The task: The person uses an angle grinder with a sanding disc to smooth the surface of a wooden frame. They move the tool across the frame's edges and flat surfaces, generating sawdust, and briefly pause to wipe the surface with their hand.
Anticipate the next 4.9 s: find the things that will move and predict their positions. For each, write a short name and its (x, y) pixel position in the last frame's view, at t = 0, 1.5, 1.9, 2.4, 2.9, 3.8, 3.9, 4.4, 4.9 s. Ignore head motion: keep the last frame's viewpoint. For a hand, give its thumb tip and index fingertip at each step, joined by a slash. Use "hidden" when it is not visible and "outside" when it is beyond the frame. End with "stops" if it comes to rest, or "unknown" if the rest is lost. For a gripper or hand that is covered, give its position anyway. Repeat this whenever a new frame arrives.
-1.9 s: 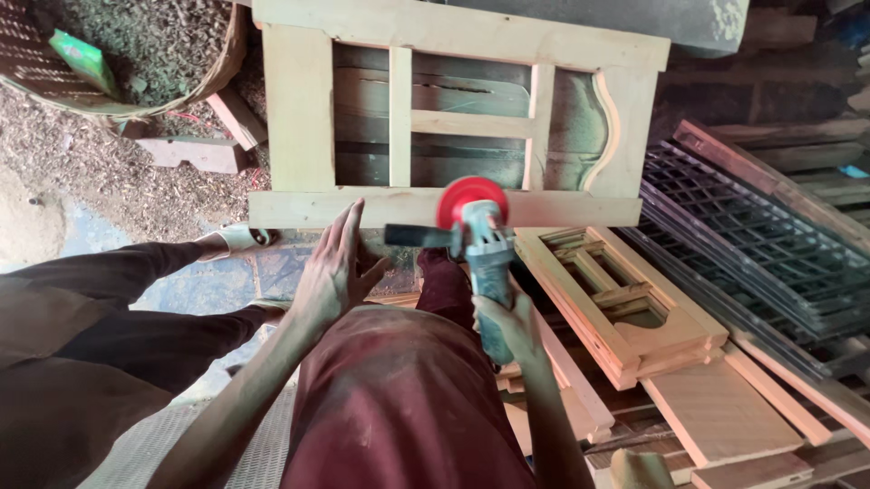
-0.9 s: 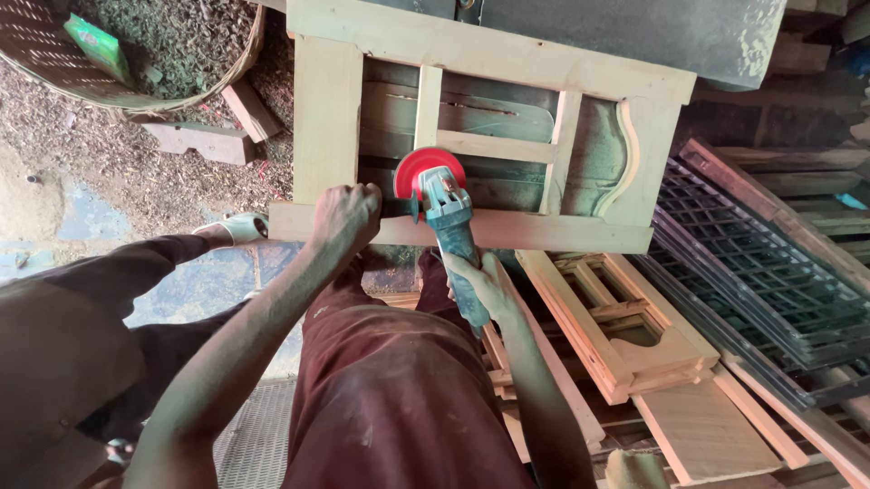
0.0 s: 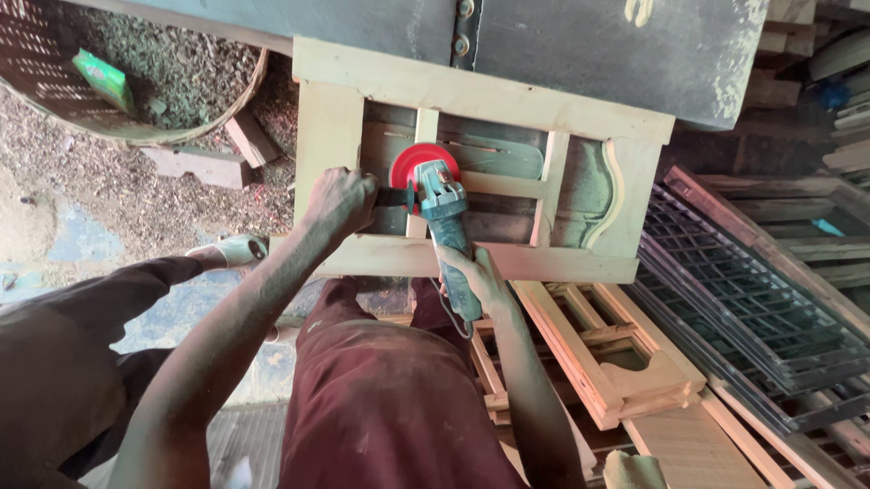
angle grinder with red sanding disc: (443, 206) (446, 185) (442, 171) (439, 170) (436, 190) (434, 209) (432, 211) (434, 227) (431, 246)
left hand: (364, 204)/(360, 196) (373, 168)/(371, 161) (373, 149)/(365, 148) (370, 147)/(362, 149) (367, 165)/(357, 166) (370, 192)/(353, 188) (367, 194)/(353, 190) (365, 201)/(356, 200) (361, 219)/(356, 217)
right hand: (441, 248)/(442, 258) (443, 228)/(443, 240) (439, 216)/(437, 231) (439, 213)/(437, 226) (434, 234)/(432, 244) (431, 252)/(429, 263) (429, 255)/(428, 264) (428, 273)/(428, 280) (423, 292)/(423, 296)

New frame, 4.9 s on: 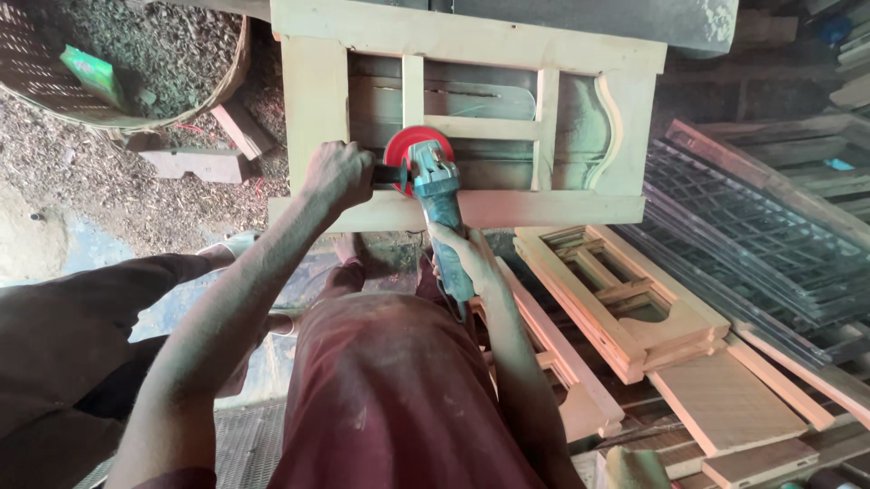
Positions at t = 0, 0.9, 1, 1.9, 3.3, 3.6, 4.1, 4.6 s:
angle grinder with red sanding disc: (436, 186) (434, 226) (437, 233) (442, 244) (501, 156) (496, 155) (505, 167) (511, 159)
left hand: (364, 170)/(359, 169) (359, 214)/(354, 213) (360, 222)/(357, 221) (377, 237)/(368, 233) (429, 171)/(427, 176) (425, 171)/(423, 174) (433, 182)/(431, 188) (442, 176)/(441, 180)
right hand: (434, 227)/(434, 236) (433, 268)/(434, 277) (436, 275)/(437, 286) (443, 287)/(447, 298) (515, 193)/(513, 199) (510, 189)/(509, 198) (517, 200)/(517, 203) (528, 198)/(526, 203)

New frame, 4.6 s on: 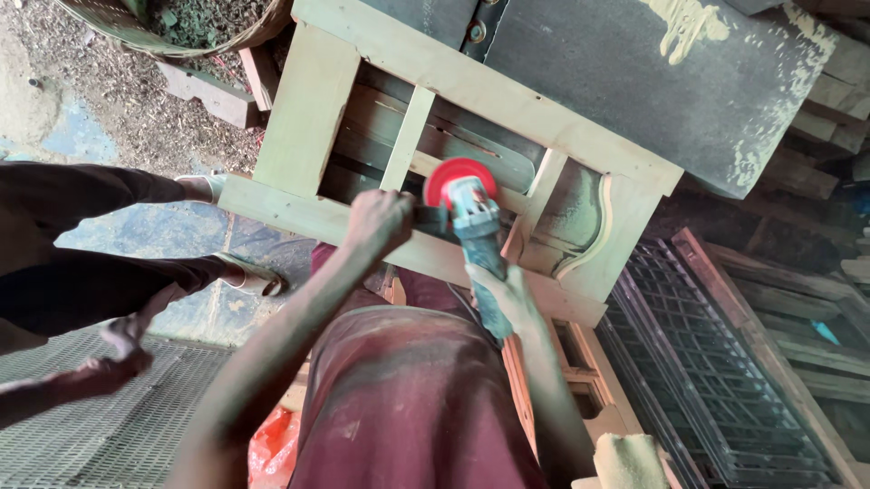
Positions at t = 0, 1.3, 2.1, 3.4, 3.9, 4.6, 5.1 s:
angle grinder with red sanding disc: (476, 224) (523, 232) (536, 247) (581, 211) (588, 206) (560, 257) (570, 217)
left hand: (403, 211)/(401, 215) (454, 209)/(450, 213) (467, 225)/(461, 232) (514, 180)/(508, 180) (518, 169)/(512, 171) (505, 211)/(496, 213) (503, 175)/(496, 177)
right hand: (471, 271)/(473, 274) (519, 268)/(512, 275) (534, 285)/(529, 288) (578, 244)/(566, 255) (585, 239)/(570, 251) (556, 291)/(542, 297) (564, 254)/(554, 262)

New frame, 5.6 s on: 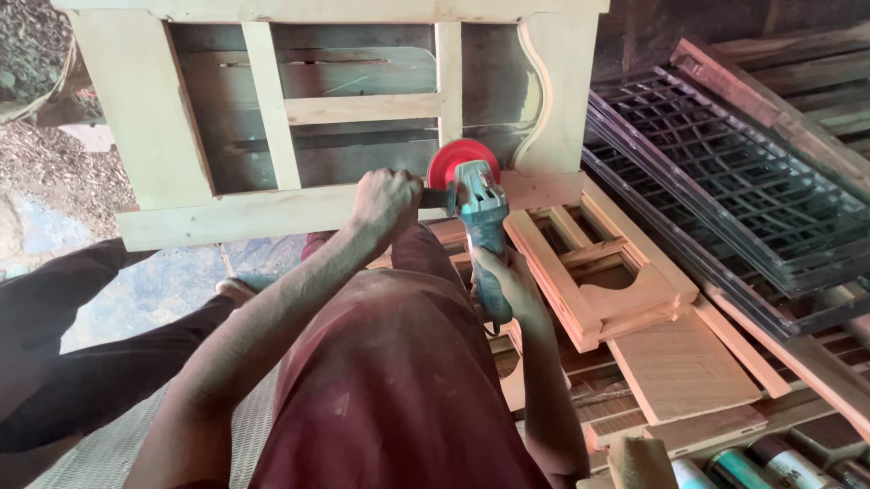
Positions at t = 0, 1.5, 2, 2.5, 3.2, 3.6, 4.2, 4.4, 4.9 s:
angle grinder with red sanding disc: (483, 213) (476, 238) (462, 264) (561, 256) (527, 259) (597, 254) (634, 258) (606, 257) (616, 244)
left hand: (407, 194)/(406, 197) (404, 220)/(400, 216) (392, 248)/(385, 247) (489, 245)/(485, 236) (452, 262)/(451, 259) (521, 250)/(518, 244) (565, 246)/(559, 232) (544, 246)/(539, 236) (541, 232)/(537, 229)
right hand: (479, 250)/(476, 260) (469, 277)/(465, 281) (459, 304)/(459, 307) (563, 292)/(556, 288) (555, 294)/(553, 292) (609, 289)/(601, 288) (640, 290)/(630, 286) (620, 290)/(611, 290) (620, 278)/(613, 282)

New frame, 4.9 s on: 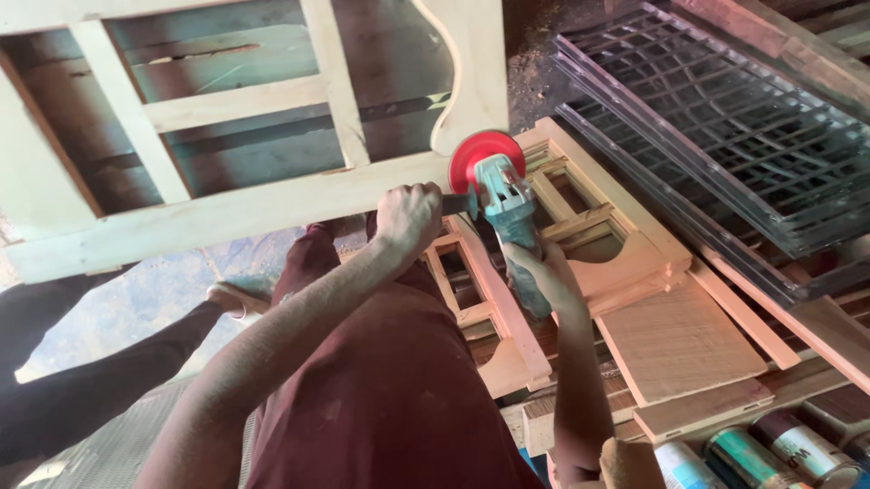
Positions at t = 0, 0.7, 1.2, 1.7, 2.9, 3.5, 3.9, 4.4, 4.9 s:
angle grinder with red sanding disc: (508, 209) (404, 219) (308, 226) (205, 234) (71, 265) (69, 264) (91, 261) (81, 255) (124, 248)
left hand: (426, 205)/(422, 203) (328, 223)/(324, 224) (241, 239)/(239, 244) (160, 270)/(157, 271) (56, 307)/(63, 316) (64, 309)/(69, 319) (87, 300)/(88, 313) (65, 294)/(80, 310) (98, 287)/(101, 293)
right hand: (509, 249)/(510, 253) (404, 260)/(410, 259) (310, 268)/(324, 268) (213, 276)/(241, 271) (68, 307)/(119, 288) (58, 312)/(107, 287) (68, 311)/(118, 285) (61, 304)/(116, 278) (115, 292)/(157, 271)

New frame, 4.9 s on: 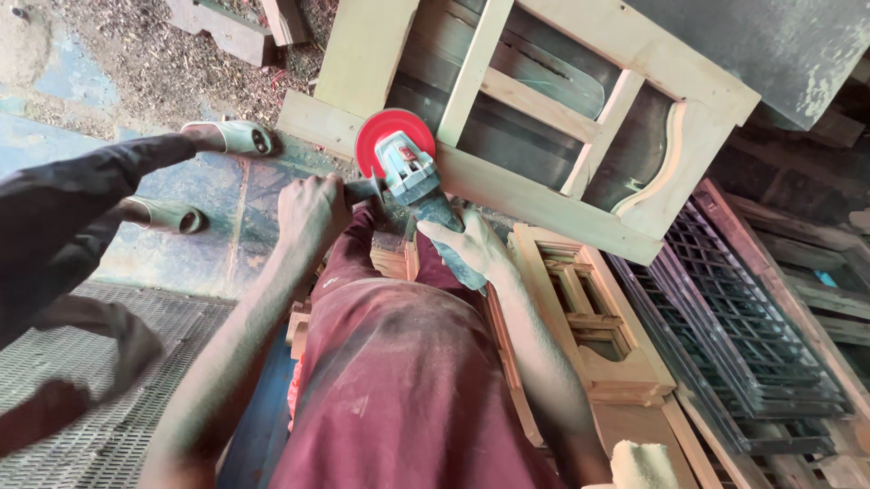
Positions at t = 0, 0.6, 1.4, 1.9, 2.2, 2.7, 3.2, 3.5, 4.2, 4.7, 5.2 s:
angle grinder with red sanding disc: (415, 186) (372, 180) (452, 208) (402, 186) (459, 210) (523, 252) (421, 223) (414, 216) (580, 291) (415, 214) (462, 215)
left hand: (339, 192)/(332, 197) (291, 184)/(285, 201) (378, 207)/(370, 204) (319, 175)/(308, 187) (383, 191)/(379, 180) (454, 220)/(453, 221) (337, 221)/(331, 230) (333, 213)/(328, 219) (519, 258)/(508, 257) (345, 203)/(334, 215) (385, 203)/(376, 211)
right hand: (424, 227)/(431, 223) (387, 214)/(398, 228) (461, 237)/(456, 251) (412, 220)/(412, 233) (466, 242)/(461, 254) (525, 278)/(508, 288) (431, 259)/(430, 270) (426, 258)/(431, 267) (584, 321)/(571, 326) (440, 258)/(439, 239) (485, 257)/(478, 262)

